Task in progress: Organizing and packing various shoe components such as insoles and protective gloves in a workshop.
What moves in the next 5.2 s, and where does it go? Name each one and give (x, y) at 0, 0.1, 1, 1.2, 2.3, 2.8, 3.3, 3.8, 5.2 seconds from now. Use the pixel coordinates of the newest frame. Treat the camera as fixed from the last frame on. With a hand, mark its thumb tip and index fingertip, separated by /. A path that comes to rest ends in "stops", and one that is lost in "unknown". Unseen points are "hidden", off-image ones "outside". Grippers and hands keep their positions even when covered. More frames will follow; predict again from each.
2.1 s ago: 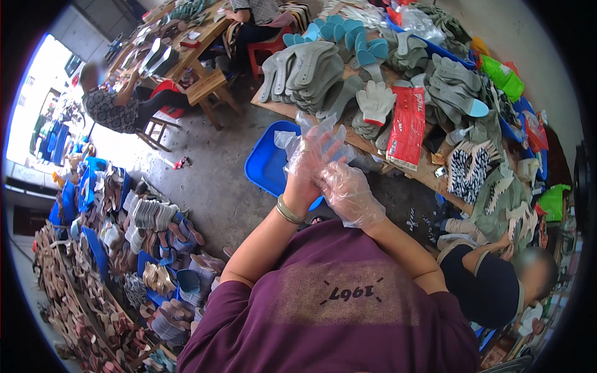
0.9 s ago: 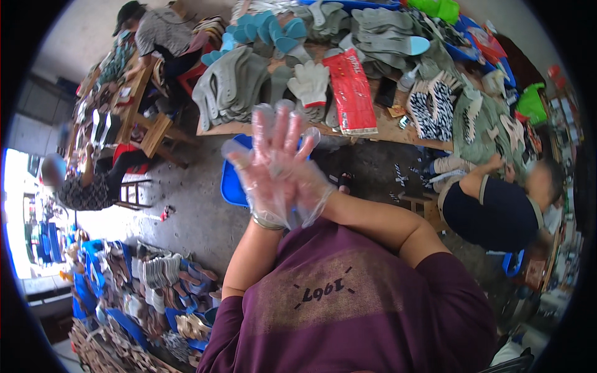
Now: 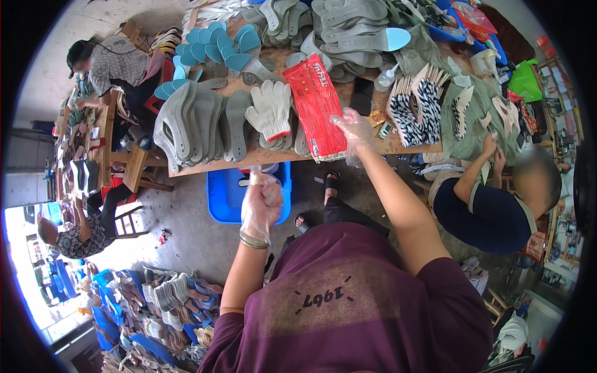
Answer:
red plastic glove package: (316, 107) (318, 106) (401, 79) (432, 84) (380, 32) (358, 62) (353, 67) (373, 80) (383, 114)
left hand: (252, 169)/(263, 181) (267, 166)/(277, 176) (373, 51)/(378, 50) (409, 62)/(412, 62) outside (271, 9)/(286, 6) (264, 35)/(274, 32) (285, 47)/(291, 45) (391, 117)/(376, 114)
right hand: (332, 118)/(343, 113) (329, 109)/(343, 105) (416, 114)/(406, 103) (460, 89)/(456, 78) (401, 118)/(397, 100) (447, 112)/(440, 101) (455, 96)/(454, 83) (475, 115)/(479, 90) (446, 96)/(452, 75)

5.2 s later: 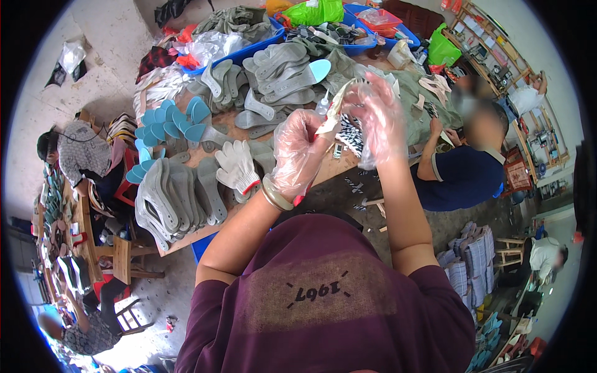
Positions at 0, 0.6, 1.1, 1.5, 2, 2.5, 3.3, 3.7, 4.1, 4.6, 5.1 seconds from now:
red plastic glove package: (326, 126) (315, 183) (318, 179) (314, 187) (313, 188) (318, 191) (308, 196) (320, 187) (327, 190) (324, 188) (307, 165)
left hand: (334, 127)/(322, 130) (328, 151)/(325, 146) (317, 166)/(318, 154) (316, 169)/(314, 157) (308, 156)/(314, 155) (312, 155)/(322, 159) (308, 165)/(310, 178) (313, 168)/(312, 178) (324, 169)/(318, 170) (318, 186)/(318, 183) (316, 192)/(315, 192)
right hand: (366, 95)/(366, 78) (338, 137)/(337, 122) (334, 152)/(330, 138) (338, 134)/(335, 124) (328, 165)/(328, 153) (336, 166)/(344, 151) (320, 170)/(318, 148) (338, 168)/(338, 140) (342, 174)/(336, 148) (336, 182)/(333, 163) (327, 191)/(322, 177)

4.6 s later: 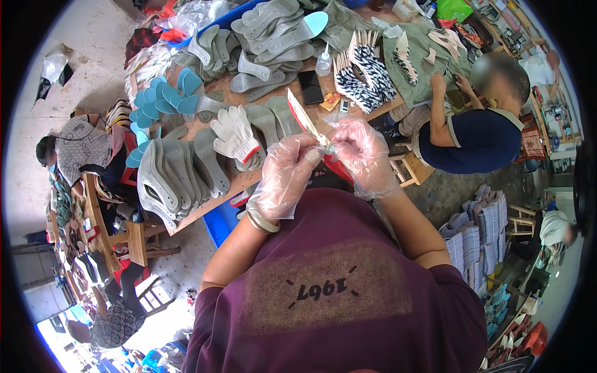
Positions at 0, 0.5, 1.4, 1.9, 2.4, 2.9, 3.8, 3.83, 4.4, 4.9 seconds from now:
red plastic glove package: (326, 154) (305, 128) (318, 152) (335, 151) (374, 133) (403, 143) (378, 142) (383, 134) (403, 121) (389, 123)
left hand: (319, 152)/(319, 148) (318, 158)/(317, 158) (338, 177)/(333, 177) (347, 178)/(343, 175) (383, 144)/(378, 140) (411, 150)/(403, 149) (373, 155)/(369, 153) (375, 150)/(370, 149) (397, 127)/(396, 113) (368, 114)/(363, 115)
right hand: (339, 146)/(335, 125) (330, 157)/(322, 141) (341, 181)/(347, 181) (358, 177)/(360, 176) (391, 140)/(392, 138) (406, 153)/(404, 150) (383, 172)/(382, 172) (388, 164)/(386, 164) (408, 134)/(409, 130) (421, 131)/(413, 126)

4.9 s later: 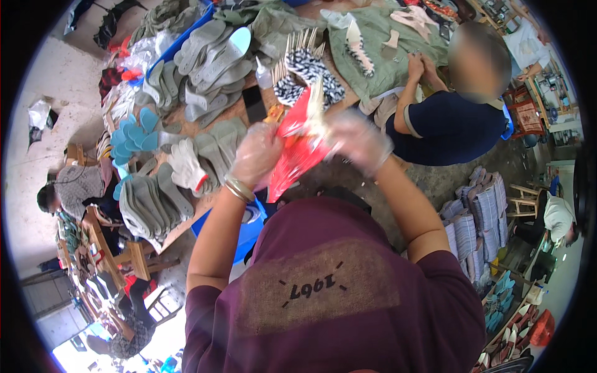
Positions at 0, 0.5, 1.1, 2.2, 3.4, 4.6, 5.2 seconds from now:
red plastic glove package: (298, 145) (309, 123) (292, 133) (286, 200) hidden (353, 115) (353, 115)
yellow rubber glove: hidden hidden (311, 135) (349, 175) (299, 167) (301, 187) (343, 121)
left hand: (282, 137)/(280, 137) (298, 125)/(293, 137) (251, 104)/(257, 109) (264, 204)/(264, 206) (242, 159)/(277, 138) (282, 166)/(294, 157) (294, 130)/(293, 140)
right hand: (328, 151)/(321, 146) (347, 124)/(352, 120) (339, 167)/(342, 166) (350, 156)/(343, 159) (298, 160)/(287, 163) (291, 152)/(289, 146) (350, 104)/(346, 101)

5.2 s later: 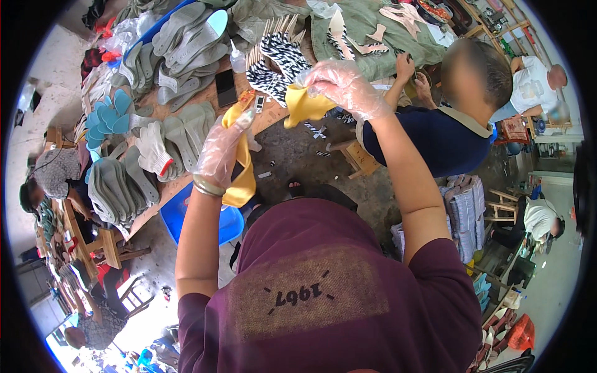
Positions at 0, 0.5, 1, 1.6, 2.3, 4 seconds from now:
yellow rubber glove: (306, 104) (292, 137) (294, 142) (288, 135) (312, 161) (314, 129)
yellow rubber glove: (241, 159) (261, 143) (271, 167) (280, 166) hidden hidden
left hand: (250, 112)/(251, 123) (288, 118)/(290, 116) (286, 133)/(289, 130) (293, 132)/(291, 127) (326, 187)/(322, 181) (325, 197)/(327, 191)
right hand: (315, 87)/(311, 83) (301, 121)/(294, 121) (315, 151)/(314, 151) (380, 111)/(352, 104) (323, 156)/(308, 152) (322, 92)/(313, 81)

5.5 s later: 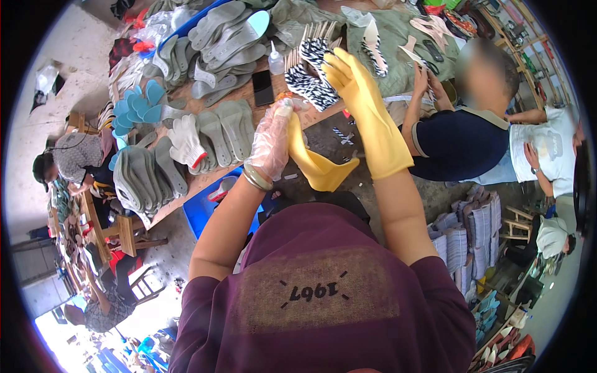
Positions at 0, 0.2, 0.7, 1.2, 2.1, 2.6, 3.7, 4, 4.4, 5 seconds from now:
yellow rubber glove: (371, 117) (376, 136) (358, 173) (375, 167) (358, 193) (371, 186) (341, 195) (325, 194) (320, 193) (319, 177)
yellow rubber glove: (315, 163) (306, 149) (288, 141) (327, 133) (312, 166) (316, 165) (300, 168) (295, 147) (279, 142) (271, 119)
left hand: (289, 109)/(298, 112) (262, 91)/(275, 96) (217, 95)/(229, 98) (287, 137)/(290, 141) (309, 158)/(311, 162) (312, 153)/(314, 156) (300, 174)/(299, 175) (297, 164)/(302, 156) (300, 141)/(300, 133) (279, 94)/(289, 87)
right hand: (353, 58)/(338, 53) (341, 95)/(327, 83) (326, 135)/(315, 127) (325, 128)/(321, 111) (313, 166)/(301, 142) (319, 161)/(316, 142) (298, 158)/(295, 154) (281, 168)/(272, 162) (274, 177)/(260, 172) (272, 147)/(259, 140)

